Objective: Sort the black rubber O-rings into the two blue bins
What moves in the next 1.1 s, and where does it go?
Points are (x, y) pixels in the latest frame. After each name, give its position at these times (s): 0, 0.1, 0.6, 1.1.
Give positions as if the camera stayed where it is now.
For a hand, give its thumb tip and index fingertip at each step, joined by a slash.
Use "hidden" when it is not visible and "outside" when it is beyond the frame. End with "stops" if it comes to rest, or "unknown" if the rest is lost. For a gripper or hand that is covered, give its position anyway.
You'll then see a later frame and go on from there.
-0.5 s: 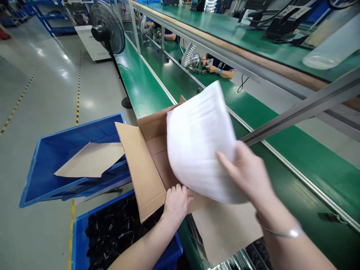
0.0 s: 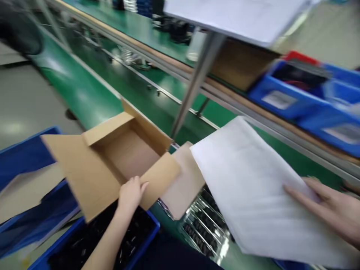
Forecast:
white foam sheet: (252, 186) (290, 203) (234, 163) (238, 166)
left hand: (148, 182)/(139, 184) (147, 182)/(138, 179) (179, 221)/(187, 209) (186, 227)/(189, 215)

